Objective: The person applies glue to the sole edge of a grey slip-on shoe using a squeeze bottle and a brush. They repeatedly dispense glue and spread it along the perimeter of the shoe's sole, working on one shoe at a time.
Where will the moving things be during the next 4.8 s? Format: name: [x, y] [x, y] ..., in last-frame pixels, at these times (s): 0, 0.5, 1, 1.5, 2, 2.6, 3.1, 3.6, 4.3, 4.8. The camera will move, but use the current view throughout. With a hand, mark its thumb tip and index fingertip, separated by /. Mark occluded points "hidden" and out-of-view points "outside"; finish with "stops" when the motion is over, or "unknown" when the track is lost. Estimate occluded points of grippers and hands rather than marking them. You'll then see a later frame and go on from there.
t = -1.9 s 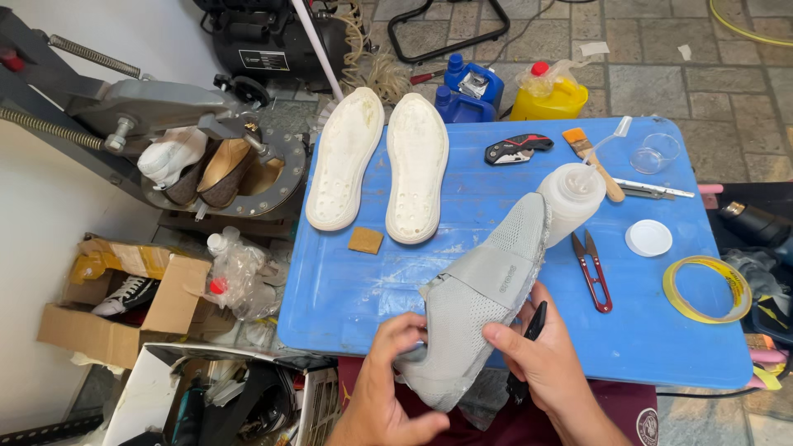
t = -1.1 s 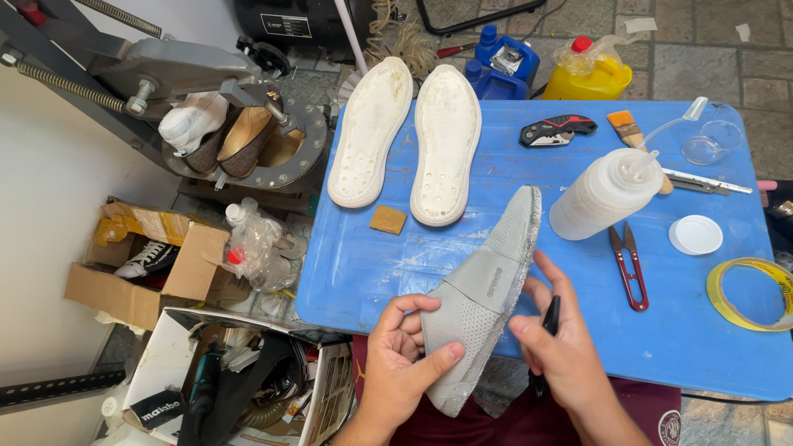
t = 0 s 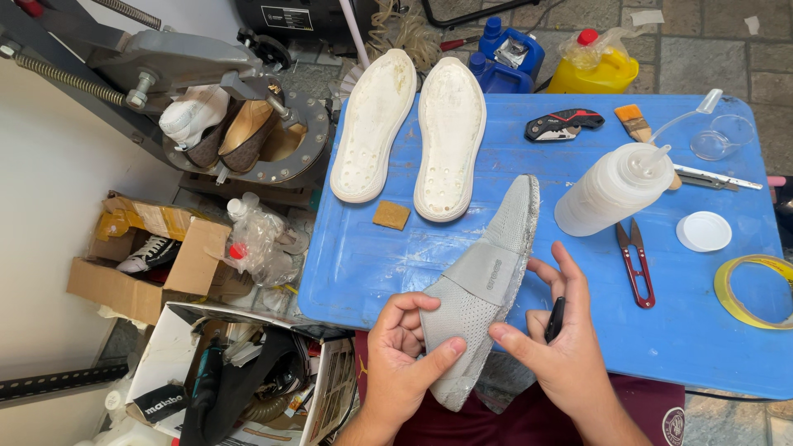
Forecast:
grey slip-on shoe: [482, 294] [474, 282] [466, 267] [493, 291] [485, 318] [492, 337] [512, 307] [527, 326] [507, 216] [456, 285]
black glue brush: [554, 326] [544, 336] [542, 350] [541, 358] [560, 361] [597, 381] [583, 361] [630, 365] [545, 302] [511, 328]
left hand: [458, 342]/[436, 302] [455, 331]/[433, 293] [438, 311]/[421, 278] [423, 320]/[436, 306] [463, 260]/[443, 183] [483, 223]/[477, 241] [546, 254]/[502, 189] [464, 184]/[485, 193] [462, 298]/[451, 252] [409, 230]/[376, 185]
right hand: [499, 326]/[558, 246] [482, 351]/[548, 254] [487, 371]/[541, 268] [500, 362]/[498, 308] [506, 379]/[504, 331] [556, 349]/[530, 329] [547, 333]/[543, 298] [575, 357]/[575, 313] [532, 261]/[541, 254] [481, 326]/[491, 307]

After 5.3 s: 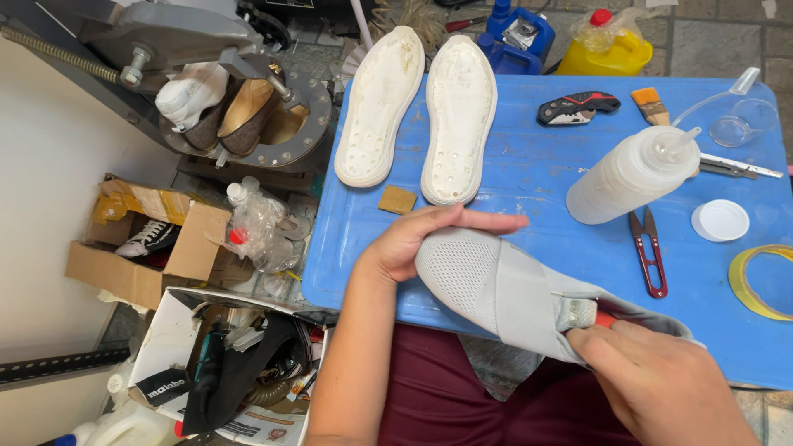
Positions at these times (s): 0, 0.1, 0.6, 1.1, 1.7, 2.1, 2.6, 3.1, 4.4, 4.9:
grey slip-on shoe: [533, 301] [530, 304] [505, 230] [481, 243] [512, 297] [493, 286] [483, 283] [494, 300] [500, 315] [500, 315]
translucent squeeze bottle: [632, 175] [632, 175] [632, 175] [632, 175] [632, 175] [632, 175] [660, 196] [775, 231] [792, 256] [786, 261]
black glue brush: [545, 311] [549, 309] [571, 303] [555, 328] [582, 330] [614, 297] [613, 267] [726, 287] [759, 310] [757, 315]
left hand: [454, 198]/[508, 221] [449, 191]/[521, 222] [422, 239]/[495, 214] [422, 258]/[467, 247] [488, 348]/[476, 294] [477, 317]/[469, 278] [475, 319]/[461, 281] [485, 348]/[464, 304] [485, 362]/[465, 313] [486, 361]/[466, 312]
right hand: [594, 363]/[581, 333] [594, 369]/[591, 332] [548, 262]/[559, 259] [534, 279]/[525, 270] [595, 275]/[550, 246] [699, 216]/[579, 215] [700, 195]/[640, 177] outside/[728, 225] outside/[770, 236] outside/[753, 243]

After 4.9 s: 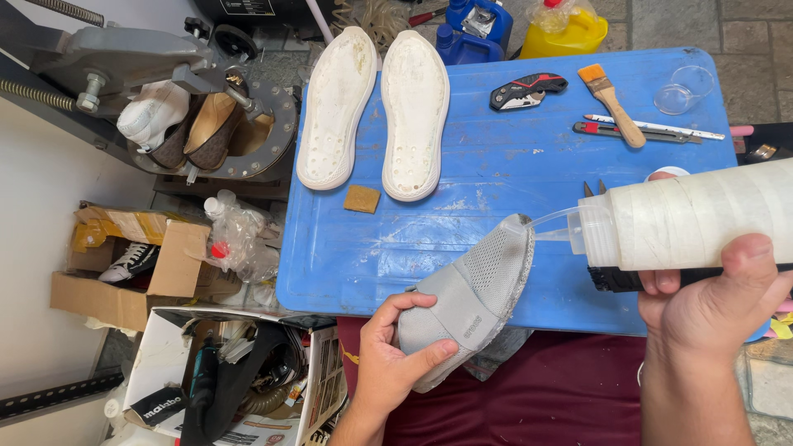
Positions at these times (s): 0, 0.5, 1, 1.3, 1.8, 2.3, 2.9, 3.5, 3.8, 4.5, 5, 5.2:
grey slip-on shoe: [465, 301] [466, 301] [464, 300] [463, 300] [461, 298] [461, 297] [458, 297] [458, 297] [456, 294] [454, 289] [435, 289] [428, 297]
translucent squeeze bottle: [698, 219] [696, 233] [691, 242] [688, 250] [681, 257] [670, 266] [662, 271] [649, 276] [647, 277] [636, 281] [606, 229] [568, 194]
black glue brush: [688, 275] [685, 289] [684, 298] [683, 304] [676, 311] [669, 320] hidden hidden hidden hidden [585, 299] [560, 263]
left hand: [453, 347]/[432, 301] [452, 346]/[433, 301] [451, 344]/[432, 301] [450, 344]/[431, 300] [450, 341]/[430, 297] [449, 338]/[430, 296] [447, 336]/[429, 295] [444, 332]/[429, 290] [442, 328]/[428, 286] [440, 324]/[428, 279] [419, 321]/[405, 285] [417, 331]/[401, 294]
right hand: [750, 241]/[685, 206] [752, 258]/[681, 221] [748, 271]/[672, 226] [743, 273]/[682, 225] [725, 281]/[676, 236] [720, 285]/[692, 227] [706, 293]/[679, 231] [689, 300]/[661, 242] [679, 300]/[659, 241] [654, 311]/[639, 248] [674, 226]/[596, 211] [620, 179]/[557, 179]

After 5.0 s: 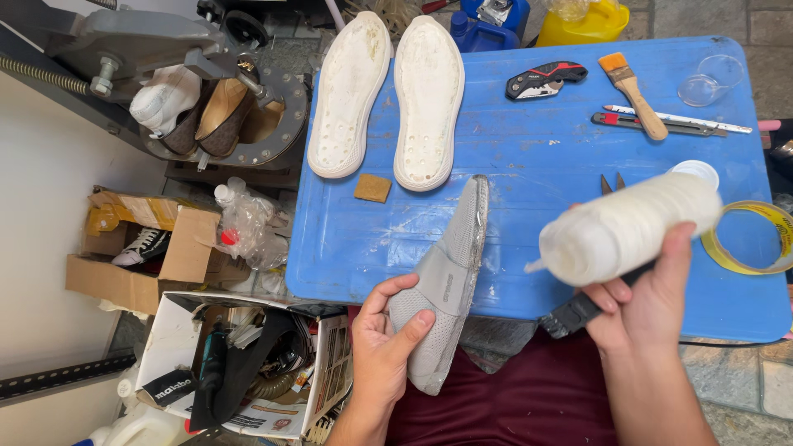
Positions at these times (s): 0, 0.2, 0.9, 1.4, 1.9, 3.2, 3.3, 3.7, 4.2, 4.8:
grey slip-on shoe: [446, 284] [440, 291] [445, 297] [469, 302] [473, 300] [480, 298] stops
translucent squeeze bottle: [629, 227] [589, 189] [593, 125] stops
black glue brush: [601, 297] [575, 260] [589, 271] [689, 238] [651, 247] [659, 252] [654, 256] [651, 268] [647, 278] [650, 287]
left hand: [430, 315]/[416, 279] [428, 325]/[412, 287] [441, 337]/[417, 278] [463, 351]/[434, 287] [468, 350]/[439, 287] [477, 345]/[447, 280] [476, 343]/[446, 279] [477, 340]/[448, 278] stops
right hand: [699, 225]/[616, 207] [642, 175]/[575, 174] [632, 197]/[593, 226] [655, 240]/[668, 221] [615, 249]/[628, 226] [618, 248]/[632, 231] [616, 252]/[629, 234] [613, 269]/[626, 243] [611, 279]/[624, 252] [612, 286]/[623, 265]

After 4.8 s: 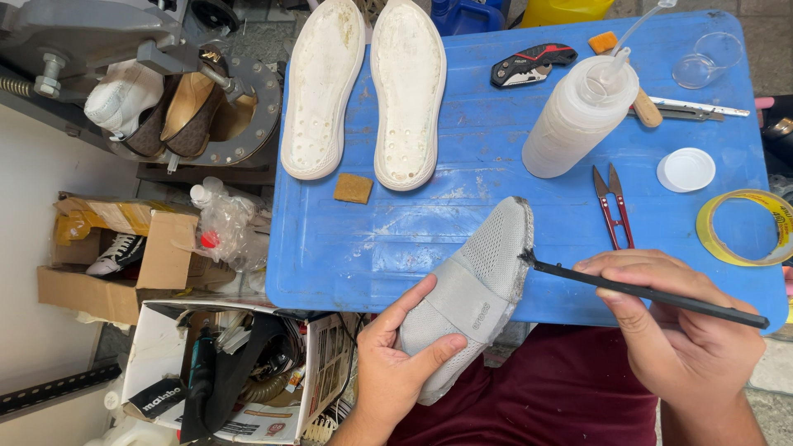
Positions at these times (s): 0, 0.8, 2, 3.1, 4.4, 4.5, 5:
grey slip-on shoe: [467, 297] [469, 297] [466, 292] [468, 285] [470, 277] stops
black glue brush: [644, 291] [649, 289] [635, 298] [627, 319] [619, 329] stops
left hand: [463, 342]/[435, 280] [464, 339]/[437, 277] [459, 333]/[433, 272] [460, 325]/[434, 264] [459, 314]/[436, 252] stops
right hand: [604, 290]/[615, 268] [605, 286]/[621, 266] [598, 300]/[607, 278] [585, 311]/[598, 290] [576, 316]/[587, 294] stops

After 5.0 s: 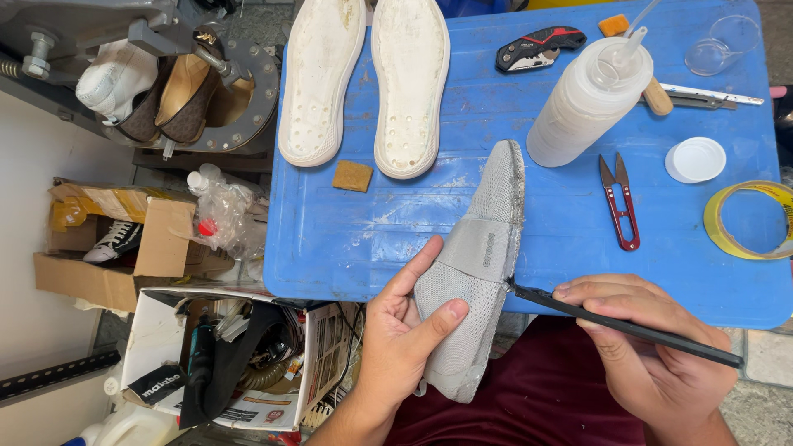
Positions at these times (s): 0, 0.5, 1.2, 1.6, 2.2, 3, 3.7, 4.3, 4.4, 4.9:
grey slip-on shoe: [472, 270] [473, 270] [475, 266] [474, 265] [474, 260] [472, 250] [463, 249] [455, 244] [446, 245] [444, 241]
black glue brush: [624, 326] [644, 322] [663, 330] [630, 342] [623, 324] [611, 337] [701, 267] [675, 235] [630, 232] [553, 181]
left hand: [461, 306]/[440, 243] [462, 305]/[443, 243] [464, 304]/[443, 240] [465, 305]/[443, 240] [466, 298]/[442, 234] [463, 284]/[440, 225] [464, 293]/[445, 234] [452, 288]/[434, 225] [443, 284]/[429, 226] [430, 291]/[414, 219]
right hand: [579, 314]/[592, 293] [597, 314]/[606, 295] [617, 303]/[627, 300] [604, 316]/[603, 313] [586, 313]/[597, 296] [574, 335]/[575, 315] [707, 265]/[696, 263] [679, 229]/[688, 225] [656, 213]/[658, 210] [633, 114]/[519, 133]

